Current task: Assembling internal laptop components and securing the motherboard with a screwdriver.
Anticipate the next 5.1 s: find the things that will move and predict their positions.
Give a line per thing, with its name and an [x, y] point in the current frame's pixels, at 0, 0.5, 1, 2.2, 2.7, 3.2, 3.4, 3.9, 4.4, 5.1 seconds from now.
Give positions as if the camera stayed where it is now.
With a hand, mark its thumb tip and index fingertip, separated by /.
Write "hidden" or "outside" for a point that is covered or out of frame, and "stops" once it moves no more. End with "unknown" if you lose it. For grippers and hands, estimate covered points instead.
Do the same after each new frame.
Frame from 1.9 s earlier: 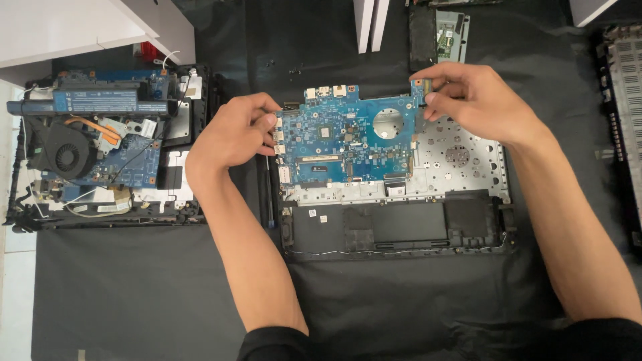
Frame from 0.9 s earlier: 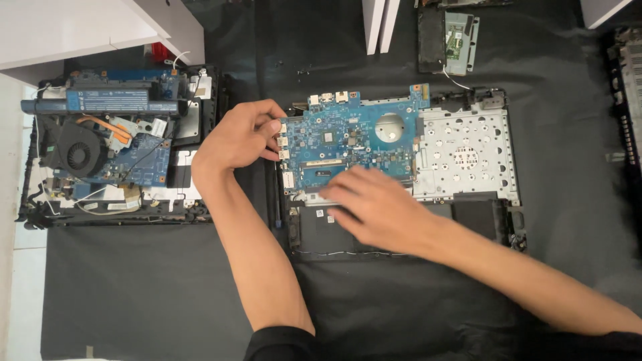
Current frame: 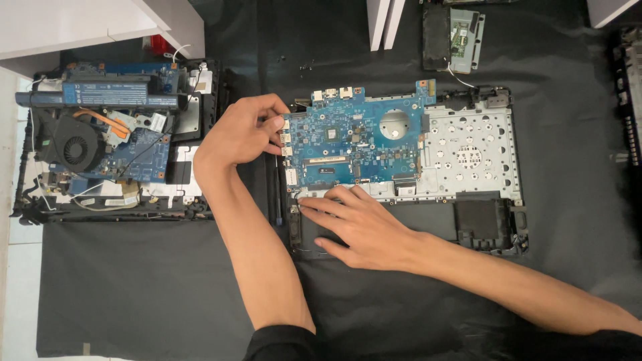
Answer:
left hand: [282, 121]/[287, 121] [283, 119]/[288, 119] [283, 120]/[286, 120] [281, 130]/[283, 121] [284, 131]/[286, 121] [290, 132]/[280, 117] [290, 130]/[280, 116] [293, 155]/[284, 121] [291, 151]/[284, 120] [291, 149]/[283, 125]
right hand: [322, 246]/[305, 209] [322, 246]/[305, 209] [321, 244]/[304, 210] [399, 142]/[406, 85] [404, 151]/[411, 93] [403, 151]/[410, 95] [403, 152]/[410, 94] [421, 179]/[410, 92] [418, 184]/[407, 94] [418, 185]/[405, 96]

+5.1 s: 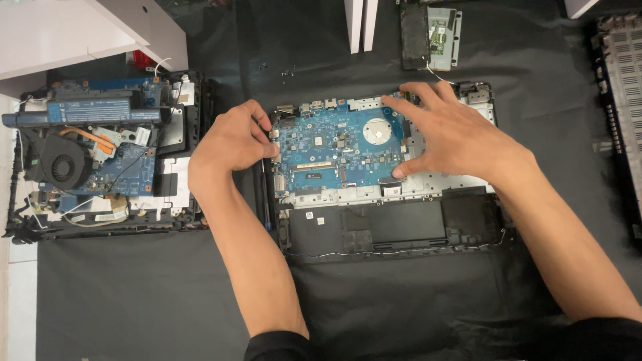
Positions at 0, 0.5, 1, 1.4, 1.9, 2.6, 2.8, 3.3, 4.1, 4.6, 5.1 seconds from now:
black screwdriver with blue cap: [265, 183] [265, 183] [265, 183] [265, 183] [265, 183] [227, 168] [206, 143] [207, 105] [211, 103] [204, 102] [213, 145]
tiny black screw: hidden hidden hidden hidden hidden hidden hidden hidden [277, 84] [274, 82] [318, 151]
left hand: [273, 155]/[264, 132] [266, 144]/[260, 135] [258, 177]/[272, 168] [261, 183]/[270, 178] [263, 194]/[247, 191] [220, 177]/[216, 179] [197, 149]/[188, 151] [198, 102]/[192, 102] [207, 101]/[199, 101] [198, 98]/[192, 101] [203, 140]/[201, 138]
right hand: [400, 185]/[382, 96] [376, 171]/[365, 107] [314, 218]/[297, 185] [315, 214]/[296, 184] [317, 212]/[297, 183] [317, 212]/[298, 183] [318, 212]/[298, 183] [321, 213]/[303, 186] [322, 217]/[304, 187] [322, 211]/[305, 186] [333, 168]/[326, 150]

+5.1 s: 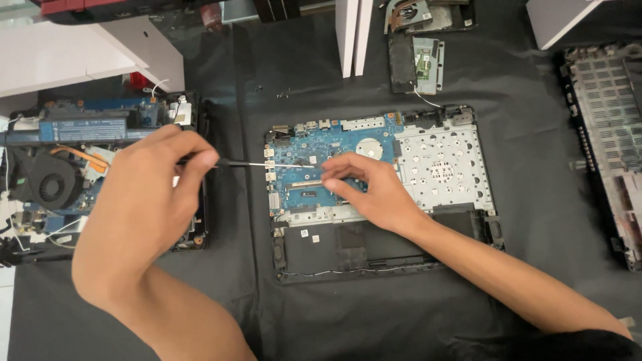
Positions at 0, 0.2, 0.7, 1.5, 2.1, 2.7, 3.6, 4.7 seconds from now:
black screwdriver with blue cap: [217, 162] [212, 167] [186, 175] [169, 188] [153, 131] [171, 127] [170, 130] [160, 141]
tiny black screw: [318, 167] [323, 173] [322, 176] [312, 187] [244, 149] stops
left hand: [211, 157]/[208, 156] [224, 159]/[220, 155] [221, 162]/[220, 158] [245, 169]/[232, 153] [202, 92]/[186, 93] [212, 92]/[198, 96] [221, 98]/[201, 104] [215, 111]/[195, 119]
right hand: [330, 184]/[323, 167] [328, 184]/[323, 178] [330, 183]/[324, 182] [321, 194]/[320, 186] [319, 206]/[311, 180] stops

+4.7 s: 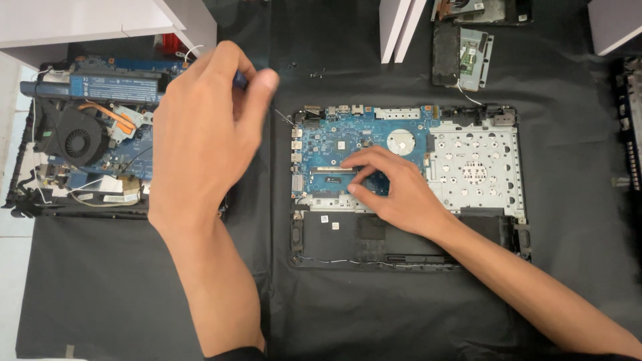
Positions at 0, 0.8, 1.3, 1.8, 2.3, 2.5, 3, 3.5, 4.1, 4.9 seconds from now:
left hand: [268, 79]/[245, 86] [253, 69]/[237, 60] [248, 70]/[241, 49] [247, 75]/[238, 41] [258, 58]/[244, 45] [251, 74]/[243, 42] [252, 60]/[243, 43] [255, 65]/[244, 42] [249, 71]/[242, 44] [255, 74]/[253, 54]

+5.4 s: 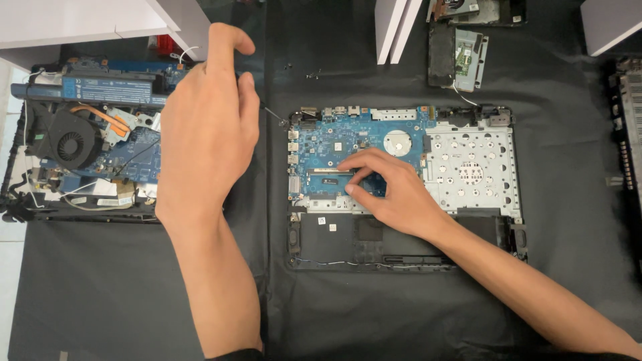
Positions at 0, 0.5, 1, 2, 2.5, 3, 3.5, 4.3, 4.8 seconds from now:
black screwdriver with blue cap: [251, 95] [251, 95] [241, 69] [248, 72] [265, 119] [272, 130] [274, 135] [276, 136] [277, 140]
tiny black screw: hidden hidden hidden [291, 77] [350, 140] [354, 159] [354, 164] [354, 167] [353, 171]
left hand: [246, 74]/[237, 48] [247, 79]/[237, 60] [238, 64]/[234, 67] [248, 66]/[242, 66] [266, 102]/[264, 104] [270, 115]/[269, 114] [272, 119]/[267, 119] [275, 125]/[271, 117] [275, 133]/[273, 124]
right hand: [349, 191]/[342, 171] [350, 192]/[343, 171] [349, 190]/[342, 171] [349, 191]/[342, 173] [356, 173]/[350, 159] [360, 169]/[355, 167] [358, 174]/[352, 172] [356, 174]/[351, 173] [353, 179]/[350, 177]

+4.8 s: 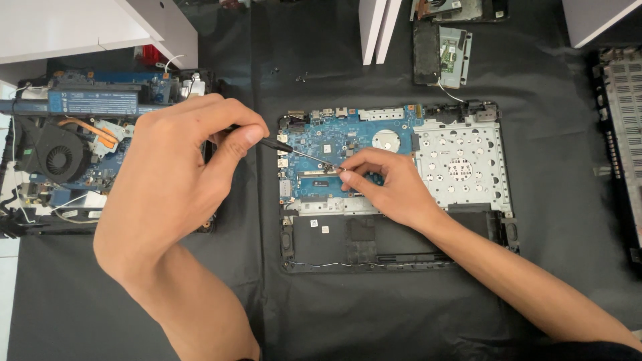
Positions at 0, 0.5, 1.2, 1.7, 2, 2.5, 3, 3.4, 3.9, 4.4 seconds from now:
black screwdriver with blue cap: [261, 139] [261, 141] [242, 174] [225, 182] [228, 183] [231, 187] [236, 184] [238, 186] [237, 187] [239, 183]
tiny black screw: [341, 168] [341, 171] [292, 197] [280, 201] stops
left hand: [258, 132]/[255, 124] [260, 135]/[258, 125] [245, 170]/[233, 164] [228, 176]/[209, 179] [230, 172]/[213, 176] [231, 174]/[224, 179] [244, 185]/[243, 170] [256, 176]/[235, 163] [242, 172]/[236, 162] [250, 164]/[229, 170]

